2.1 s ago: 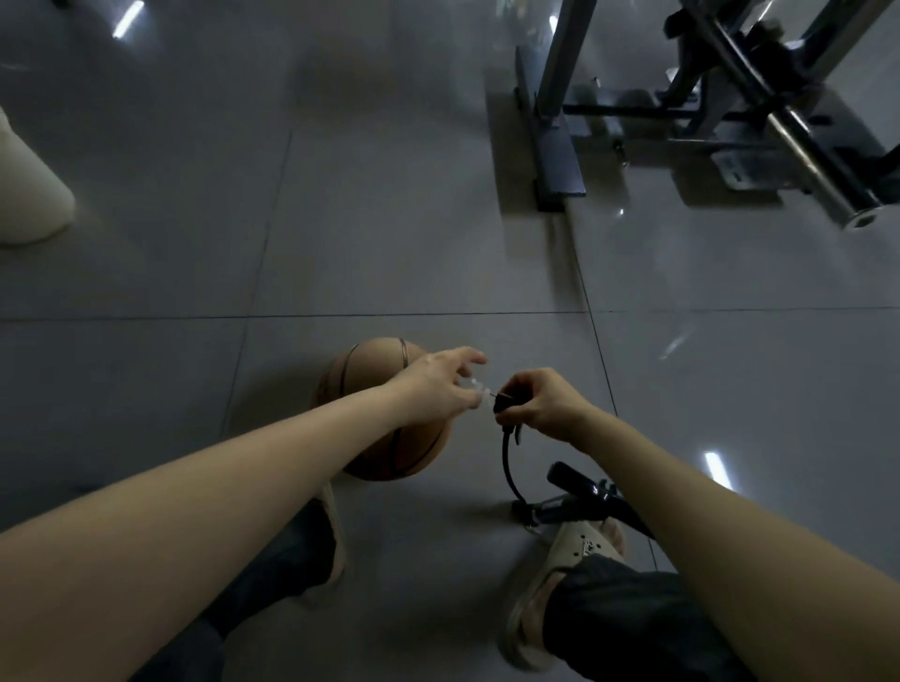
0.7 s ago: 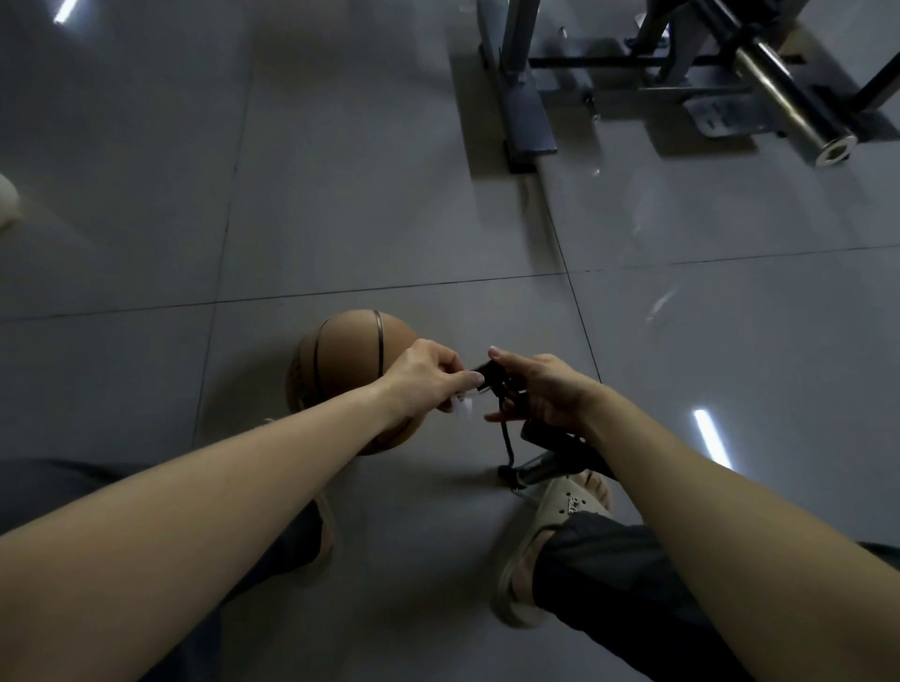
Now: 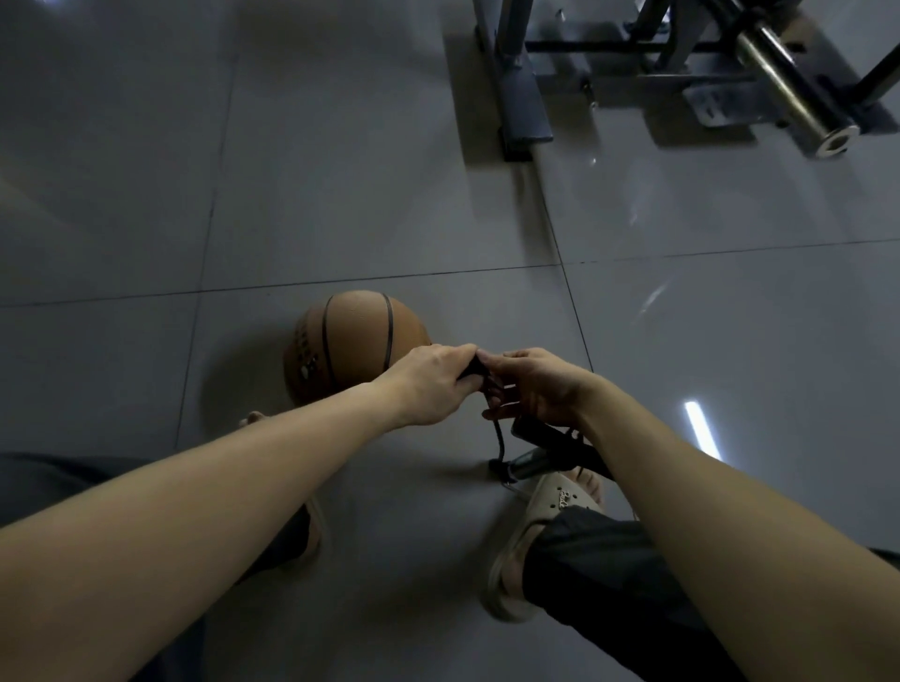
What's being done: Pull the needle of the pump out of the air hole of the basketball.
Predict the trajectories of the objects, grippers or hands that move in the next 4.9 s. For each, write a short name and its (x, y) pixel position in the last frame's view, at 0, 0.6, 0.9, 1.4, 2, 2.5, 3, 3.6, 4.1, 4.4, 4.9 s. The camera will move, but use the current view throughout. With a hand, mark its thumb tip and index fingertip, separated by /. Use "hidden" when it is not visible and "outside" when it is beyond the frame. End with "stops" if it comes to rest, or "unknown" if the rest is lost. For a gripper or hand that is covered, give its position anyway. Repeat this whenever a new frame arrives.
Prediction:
metal inflation needle: hidden hidden hidden hidden (443, 325) (454, 322) (453, 322) (462, 344) (462, 347) (463, 347) (473, 350)
left hand: (478, 374)/(476, 369) (478, 383)/(478, 384) (461, 366)/(467, 373) (454, 358)/(453, 374) (441, 333)/(447, 344) (453, 329)/(462, 336) (455, 330)/(461, 339) (467, 349)/(462, 358) (468, 355)/(464, 360) (469, 357)/(460, 363) (473, 356)/(472, 346)
right hand: (473, 360)/(475, 378) (465, 367)/(472, 371) (483, 364)/(485, 367) (481, 367)/(483, 367) (504, 351)/(497, 344) (480, 362)/(470, 358) (468, 368)/(470, 389) (471, 384)/(449, 377) (469, 381)/(451, 374) (472, 378)/(458, 375) (480, 380)/(477, 390)

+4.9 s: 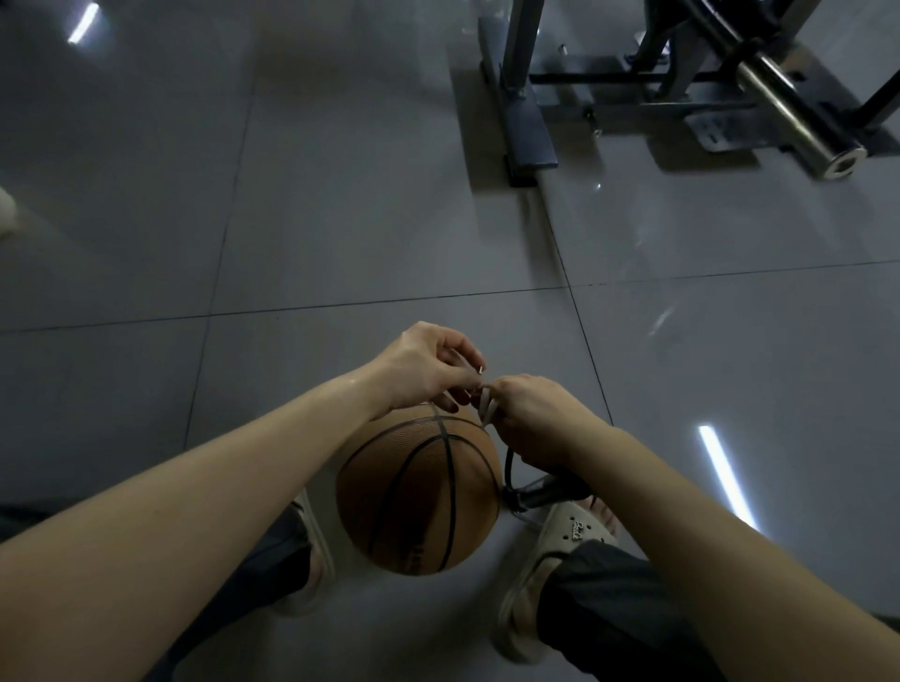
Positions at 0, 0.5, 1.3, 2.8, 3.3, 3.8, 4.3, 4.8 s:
black hand air pump: (546, 489) (560, 492) (545, 506) (550, 462) (552, 454) (560, 485) (649, 447) (719, 414)
metal inflation needle: (481, 374) hidden hidden hidden hidden hidden (575, 296) (662, 311)
left hand: (481, 380)/(480, 369) (481, 374)/(485, 368) (506, 383)/(518, 381) (532, 386)/(524, 385) (542, 399)/(538, 397) (554, 391)/(547, 387) (568, 403)/(587, 359) (686, 399)/(701, 374)
right hand: (488, 405)/(485, 414) (488, 395)/(491, 390) (538, 489)/(522, 449) (526, 445)/(544, 406) (522, 440)/(520, 410) (534, 419)/(537, 418) (637, 352)/(649, 366) (726, 365)/(724, 358)

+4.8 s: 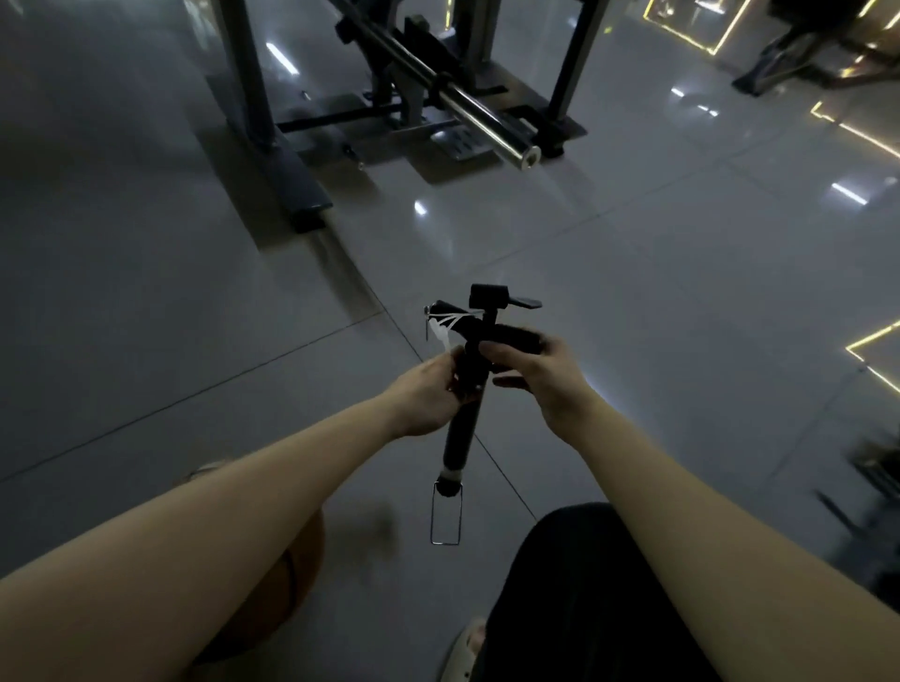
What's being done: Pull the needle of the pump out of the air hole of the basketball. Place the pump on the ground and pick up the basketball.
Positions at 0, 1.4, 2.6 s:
orange basketball: (264, 579) (264, 579) (438, 480)
black hand air pump: (467, 404) (623, 514) (622, 511)
left hand: (476, 386)/(482, 360) (545, 501)/(549, 502) (443, 503)/(414, 440)
right hand: (482, 352)/(483, 345) (596, 536)/(638, 534) (460, 494)/(502, 517)

